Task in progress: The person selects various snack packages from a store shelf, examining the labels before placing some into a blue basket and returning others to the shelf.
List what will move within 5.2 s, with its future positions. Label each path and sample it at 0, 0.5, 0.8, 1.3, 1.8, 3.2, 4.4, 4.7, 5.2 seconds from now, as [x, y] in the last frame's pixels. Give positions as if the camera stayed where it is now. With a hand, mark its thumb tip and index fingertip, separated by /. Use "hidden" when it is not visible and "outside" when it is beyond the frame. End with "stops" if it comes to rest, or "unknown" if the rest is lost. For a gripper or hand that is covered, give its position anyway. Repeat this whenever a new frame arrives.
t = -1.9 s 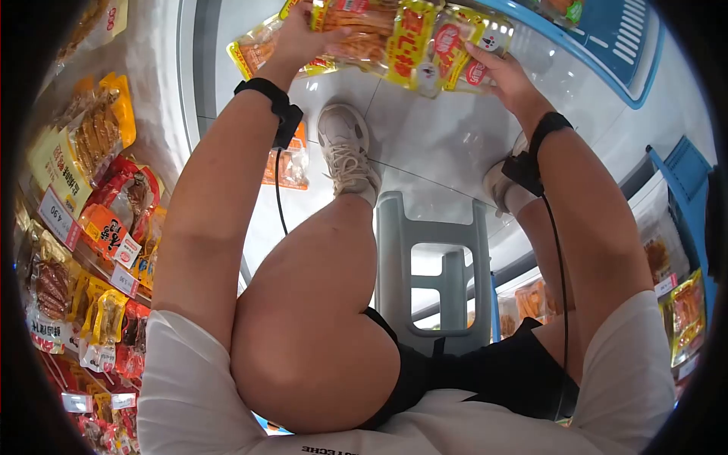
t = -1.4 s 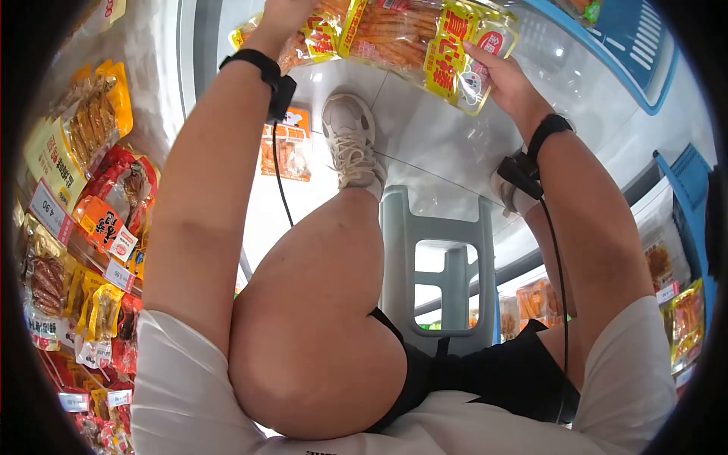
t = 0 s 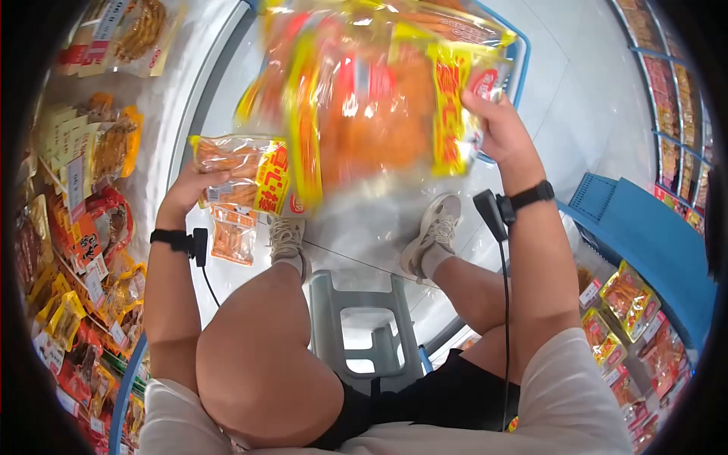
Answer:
orange snack packet: [233, 233] [233, 233] [233, 233] [233, 233] [222, 219] outside outside outside outside
bunch of yellow snack packets: [381, 108] [415, 74] [422, 84] stops
yellow snack packet: [253, 173] [379, 70] [387, 57] [387, 57] [387, 57] hidden hidden hidden hidden
left hand: [227, 175]/[229, 153] [308, 82]/[284, 66] [202, 174]/[195, 165] [246, 236]/[247, 232] [245, 212]/[246, 213] outside outside outside outside
right hand: [462, 95]/[452, 77] [480, 116]/[488, 116] [503, 179]/[499, 164] [554, 331]/[556, 321] [562, 317]/[556, 320] outside/[530, 443] outside outside outside

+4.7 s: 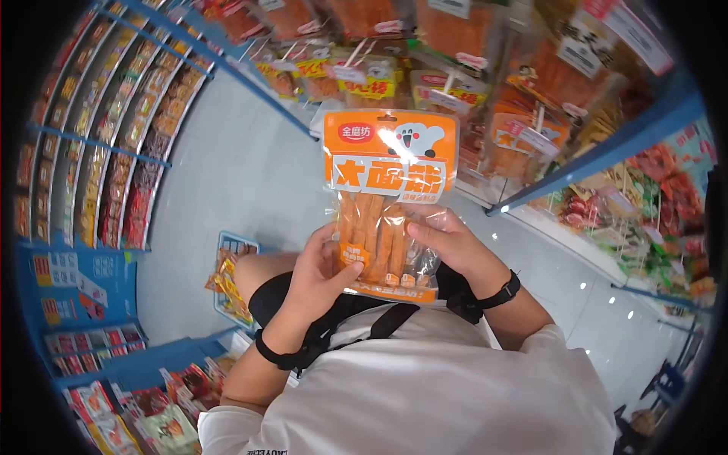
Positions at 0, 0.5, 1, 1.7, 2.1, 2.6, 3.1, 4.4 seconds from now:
orange snack packet: [387, 205] [348, 219] [366, 244] [498, 250] [509, 273] [467, 216] [465, 250] [402, 220]
left hand: [360, 266]/[345, 224] [317, 240]/[325, 224] [364, 258]/[400, 298] [453, 268]/[463, 254] [467, 285]/[477, 267] [437, 257]/[445, 241] [415, 253]/[418, 214] [407, 256]/[396, 297]
right hand: [410, 229]/[391, 208] [362, 267]/[348, 237] [416, 243]/[430, 233] [542, 252]/[540, 239] [512, 299]/[517, 278] [499, 260]/[513, 239] [495, 257]/[497, 236] [482, 257]/[476, 253]

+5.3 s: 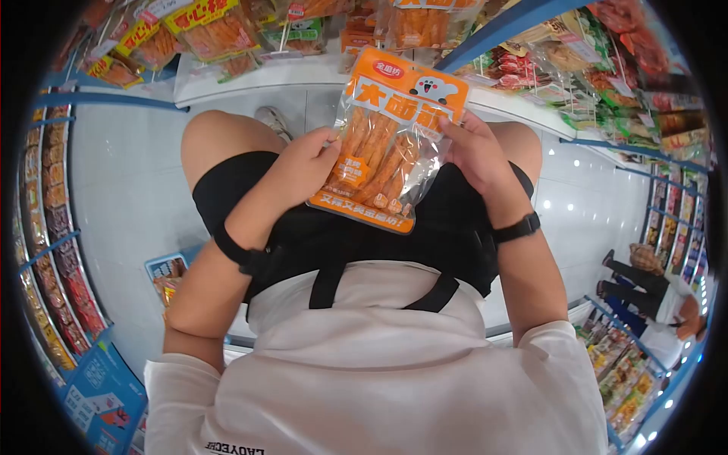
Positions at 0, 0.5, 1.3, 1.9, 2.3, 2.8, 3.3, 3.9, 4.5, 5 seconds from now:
orange snack packet: [392, 139] [378, 106] [388, 79] [389, 78] [384, 73] [368, 56] stops
blue plastic basket: [171, 280] [171, 280] [171, 280] [171, 280] [171, 280] [171, 280] [171, 280] [187, 283] [198, 260] [210, 244]
left hand: [339, 145]/[339, 147] [351, 124]/[347, 122] [354, 85]/[345, 74] [359, 97]/[356, 83] [362, 98]/[361, 86] [215, 96]/[224, 88] [175, 258]/[175, 256] [197, 242]/[204, 237] [254, 228]/[252, 227] [270, 213]/[266, 209]
right hand: [450, 110]/[429, 105] [401, 90]/[400, 86] [402, 87]/[406, 86] [401, 73]/[398, 70] [398, 73]/[408, 74] [402, 94]/[396, 89] [444, 153]/[444, 137] [491, 197]/[494, 168] [489, 184]/[489, 154] [494, 179]/[491, 150]

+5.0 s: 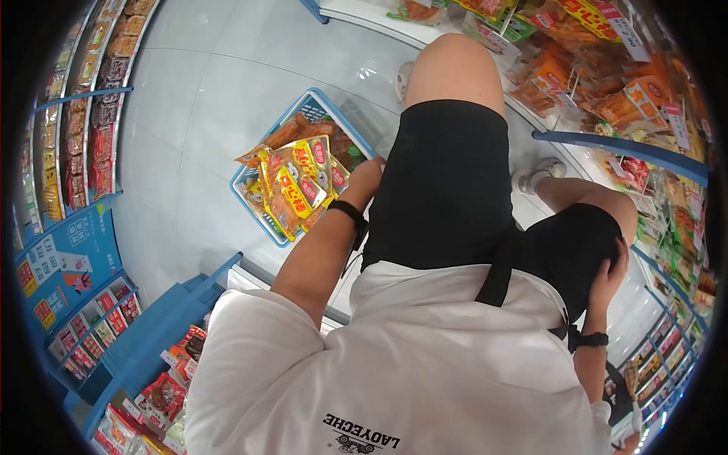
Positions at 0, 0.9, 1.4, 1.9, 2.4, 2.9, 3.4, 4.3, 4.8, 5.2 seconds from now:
yellow snack packet: [293, 184] [305, 170] [246, 186] hidden hidden [674, 338] [669, 340] [646, 240] [648, 230] [652, 220]
yellow snack packet: hidden hidden [249, 194] [685, 202] [686, 298] [669, 339] [670, 318] [629, 223] [629, 212] [629, 203]
left hand: [391, 172]/[384, 165] [313, 181]/[299, 171] [226, 199]/[222, 186] outside/[647, 392] unknown
right hand: [609, 260]/[618, 238] [608, 268]/[618, 246] [610, 251]/[617, 233] [631, 268]/[705, 178] [642, 310]/[651, 262] [670, 313]/[668, 298] [659, 308]/[646, 296] [620, 278]/[642, 243] [628, 268]/[649, 243] [628, 273]/[645, 252]

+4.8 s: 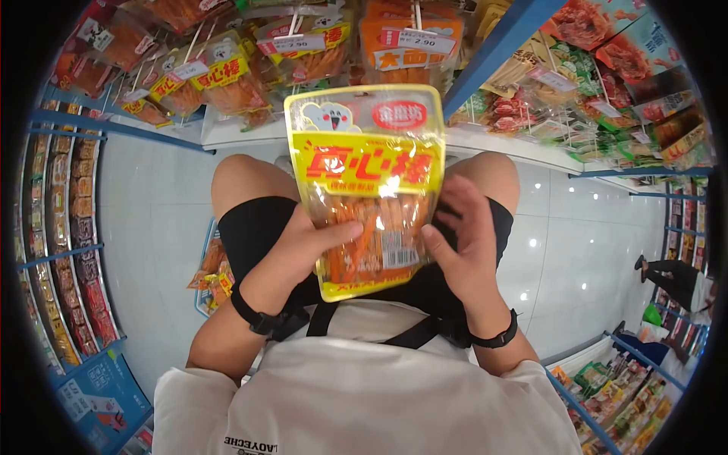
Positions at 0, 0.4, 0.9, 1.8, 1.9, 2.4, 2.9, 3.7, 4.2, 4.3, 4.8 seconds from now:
yellow snack packet: [366, 191] [340, 185] [326, 192] [291, 180] [297, 179] [339, 169] [436, 166] [315, 166] [319, 98] [316, 91] [308, 75]
yellow snack packet: [366, 187] [344, 184] [332, 189] [299, 172] [305, 172] [341, 164] [443, 172] [466, 186] [480, 189] [481, 185] [473, 177]
left hand: [361, 226]/[360, 188] [329, 195]/[341, 172] [313, 216]/[327, 185] [288, 245]/[281, 193] [293, 246]/[285, 191] [335, 234]/[327, 179] [382, 269]/[393, 203] [304, 178]/[310, 163] [304, 111]/[310, 108] [298, 106]/[304, 102] [291, 92]/[297, 88]
right hand: [425, 232]/[453, 183] [428, 236]/[440, 199] [396, 248]/[410, 202] [375, 249]/[384, 207] [380, 247]/[389, 206] [417, 240]/[433, 204] [438, 226]/[427, 176] [484, 218]/[470, 190] [490, 220]/[479, 194] [490, 217]/[478, 193] [483, 205]/[473, 185]

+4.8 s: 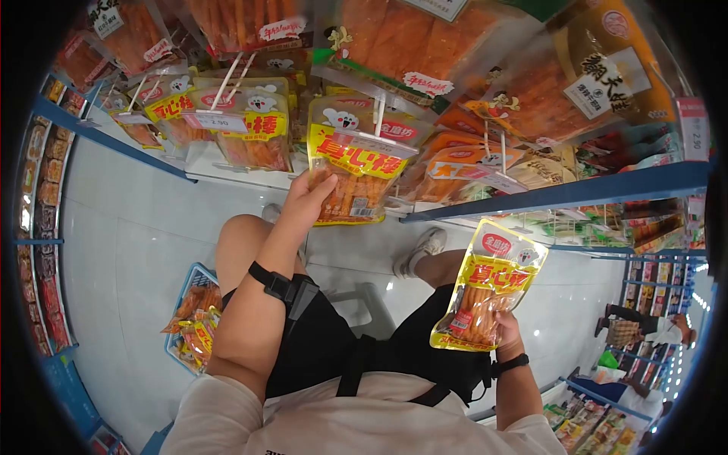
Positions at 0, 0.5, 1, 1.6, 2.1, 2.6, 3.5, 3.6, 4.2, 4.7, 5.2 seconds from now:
bunch of yellow snack packets: [199, 339] [199, 339] [199, 339] [199, 339] [199, 339] [199, 339] [199, 339] [199, 339] [199, 339] [187, 360] [191, 354]
yellow snack packet: [358, 165] [350, 137] [356, 134] stops
yellow snack packet: [487, 287] [484, 281] [475, 286] [350, 318] [189, 211] [170, 149] [185, 113] [188, 107] stops
left hand: [333, 178]/[337, 170] [329, 162]/[325, 154] [337, 225]/[329, 209] [384, 373]/[312, 299] [210, 266]/[154, 220] [192, 179]/[140, 155] [205, 136]/[163, 118] [205, 135]/[162, 118] [191, 301]/[177, 297] [225, 339]/[209, 338] [214, 342]/[212, 343]
right hand: [495, 315]/[483, 290] [495, 309]/[480, 286] [482, 315]/[475, 290] [408, 365]/[347, 339] [474, 333]/[481, 309] [481, 322]/[489, 295] [474, 313]/[481, 287] [473, 313]/[480, 287] [463, 310]/[473, 285] stops

